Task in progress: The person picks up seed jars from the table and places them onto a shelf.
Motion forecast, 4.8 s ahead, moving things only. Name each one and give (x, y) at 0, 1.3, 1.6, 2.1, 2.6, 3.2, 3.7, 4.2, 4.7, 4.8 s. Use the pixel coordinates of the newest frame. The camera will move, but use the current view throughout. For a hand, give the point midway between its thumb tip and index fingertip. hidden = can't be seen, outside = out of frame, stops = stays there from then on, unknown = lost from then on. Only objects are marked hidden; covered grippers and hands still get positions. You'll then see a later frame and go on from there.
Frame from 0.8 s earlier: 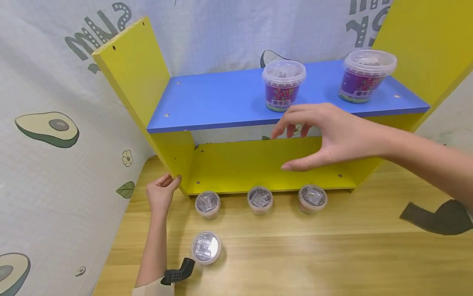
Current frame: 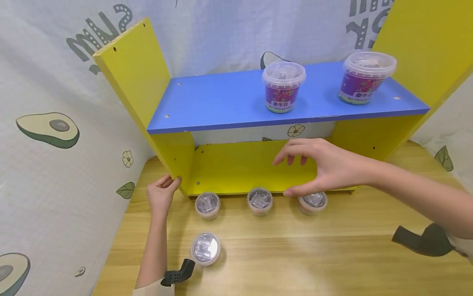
right hand: (290, 181) (277, 195) (268, 198) (248, 210) (231, 220) (207, 243) (206, 253) (205, 259) stops

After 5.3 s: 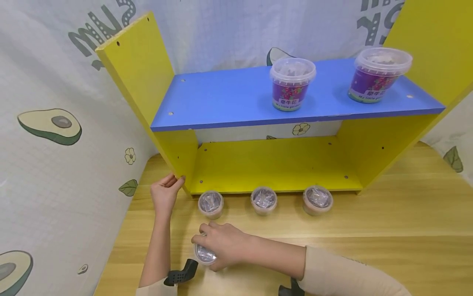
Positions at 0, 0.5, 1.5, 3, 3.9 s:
seed jar with purple label: (207, 252) (210, 243) (225, 215) (240, 172) (235, 144)
right hand: (210, 257) (212, 248) (228, 220) (241, 176) (237, 144)

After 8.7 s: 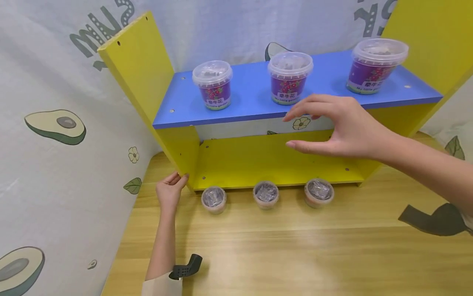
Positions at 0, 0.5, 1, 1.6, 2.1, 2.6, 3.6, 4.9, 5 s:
seed jar with orange label: (319, 192) (319, 192) (319, 192) (318, 191) (318, 192) (318, 192) (334, 178) (343, 160) (343, 160)
right hand: (297, 135) (313, 162) (319, 185) (317, 193) (316, 193) (316, 194) (334, 179) (346, 163) (346, 162)

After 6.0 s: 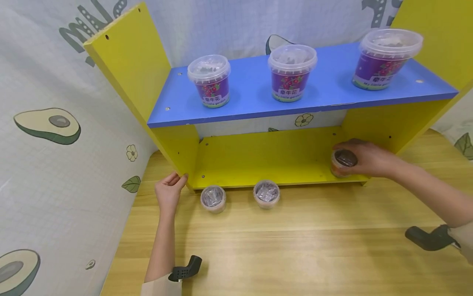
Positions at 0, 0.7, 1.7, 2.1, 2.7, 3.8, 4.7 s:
right hand: (348, 162) (347, 162) (344, 150) (337, 157) (329, 179) (307, 178) (273, 188)

